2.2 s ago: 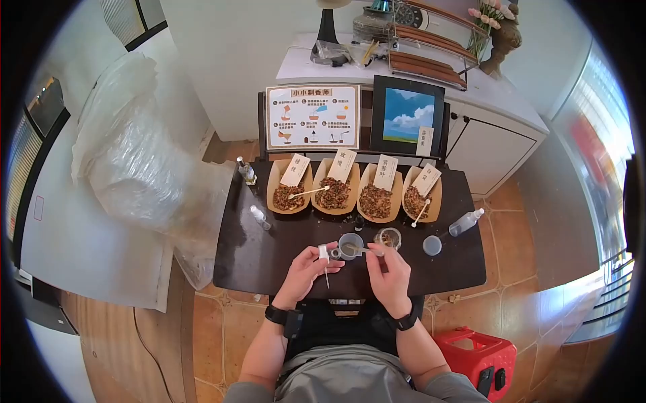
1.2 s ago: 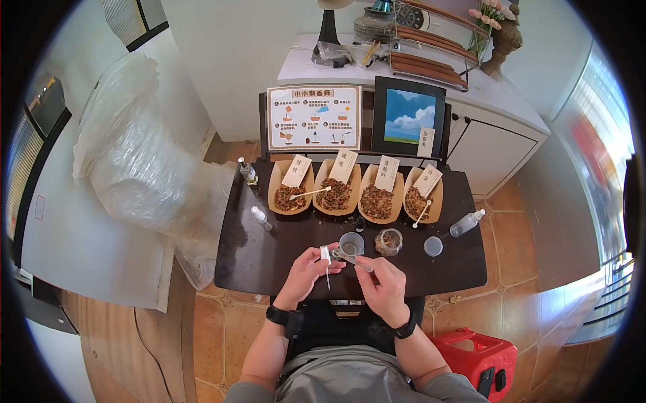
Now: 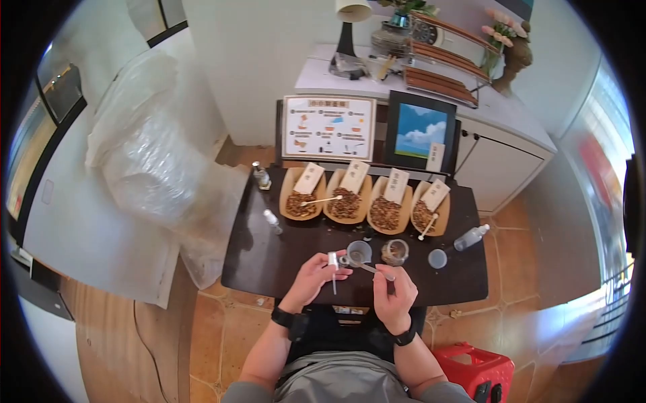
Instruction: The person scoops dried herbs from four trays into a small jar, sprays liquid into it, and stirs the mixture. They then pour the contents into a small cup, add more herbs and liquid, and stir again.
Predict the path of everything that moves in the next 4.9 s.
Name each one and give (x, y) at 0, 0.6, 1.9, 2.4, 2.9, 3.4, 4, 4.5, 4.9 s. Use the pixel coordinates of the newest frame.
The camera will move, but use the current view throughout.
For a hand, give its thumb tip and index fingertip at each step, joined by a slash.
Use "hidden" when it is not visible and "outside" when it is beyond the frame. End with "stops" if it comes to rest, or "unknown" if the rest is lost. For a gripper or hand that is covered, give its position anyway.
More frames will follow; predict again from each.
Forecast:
white spray pump cap with tube: (332, 260) (331, 259) (320, 240) (337, 247) (342, 256) (335, 254) stops
left hand: (333, 265)/(336, 263) (332, 265)/(334, 263) (321, 248)/(320, 235) (337, 255)/(335, 241) (342, 263)/(340, 254) (336, 261)/(332, 251) (335, 257)/(329, 248) (337, 259)/(332, 246) (338, 257)/(337, 245)

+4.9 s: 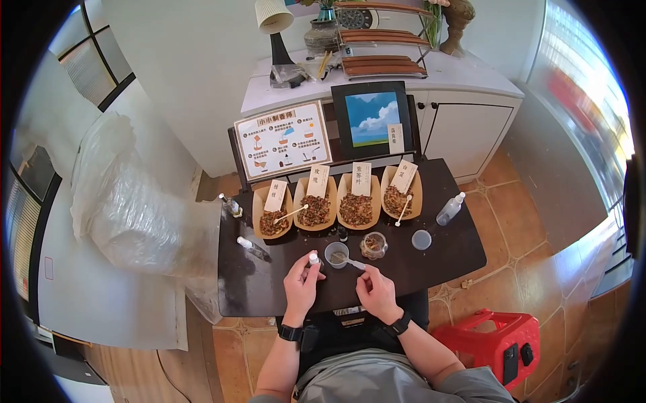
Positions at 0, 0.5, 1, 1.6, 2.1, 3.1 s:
small clear spray bottle: (315, 264) (315, 264) (266, 281) (242, 261) (241, 258) (248, 255)
white spray pump cap with tube: (314, 258) (314, 258) (258, 276) (230, 254) (233, 250) (236, 247)
left hand: (316, 265)/(314, 253) (317, 265)/(314, 254) (261, 280)/(259, 271) (234, 258)/(230, 251) (237, 254)/(233, 247) (237, 257)/(226, 247)

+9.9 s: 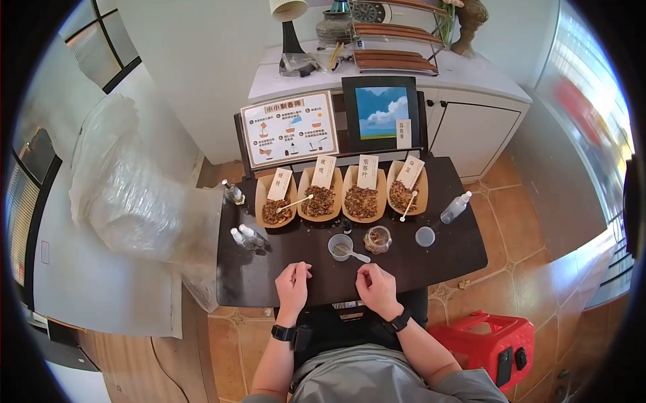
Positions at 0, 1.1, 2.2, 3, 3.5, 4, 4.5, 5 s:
small bluish translucent cup: (425, 237) (425, 237) (425, 237) (424, 237) (422, 237) (379, 235) (379, 236) (384, 240)

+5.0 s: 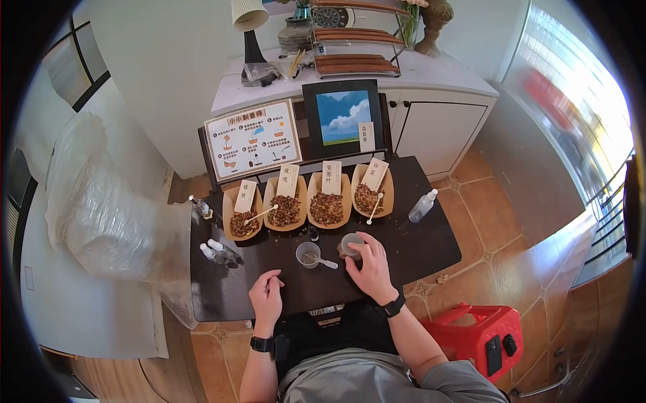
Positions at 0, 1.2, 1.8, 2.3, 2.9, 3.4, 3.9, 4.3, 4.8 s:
left hand: (274, 277)/(278, 271) (274, 276)/(279, 271) (274, 277)/(279, 271) (274, 277)/(279, 271) (273, 277)/(279, 272) (274, 277)/(279, 272) (274, 277)/(279, 272) (293, 276)/(283, 258) (313, 266)/(293, 239)

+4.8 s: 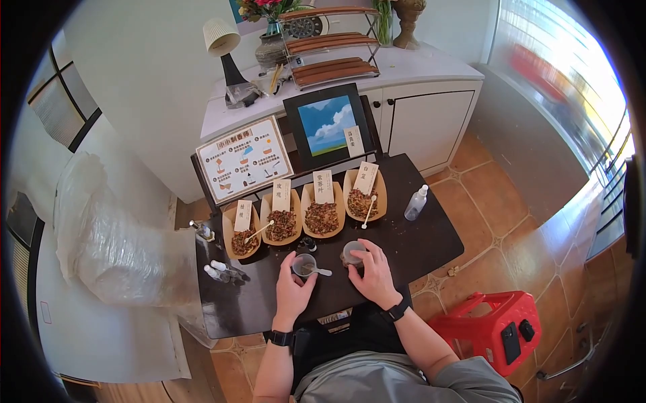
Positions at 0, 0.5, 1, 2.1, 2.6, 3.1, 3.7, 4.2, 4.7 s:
small translucent plastic scoop: (317, 270) (279, 278) stops
clear plastic measuring cup: (304, 266) (267, 275) stops
small bluish translucent cup: (354, 252) (354, 252) (328, 267) (329, 274) (327, 273) (352, 253) (364, 250) (373, 248) (373, 248)
small glass jar of herbs: (351, 258) (351, 259) (327, 274) (327, 280) (327, 280) (331, 276) stops
left hand: (313, 276)/(290, 252) (279, 284)/(254, 264) (324, 296)/(305, 275) (337, 290)/(321, 265) stops
right hand: (353, 266)/(356, 252) (351, 267)/(355, 253) (328, 278)/(331, 260) (329, 285)/(325, 261) (332, 284)/(323, 264) (353, 264)/(348, 246) (357, 232)/(360, 224) (383, 224)/(381, 221) (383, 224)/(381, 221)

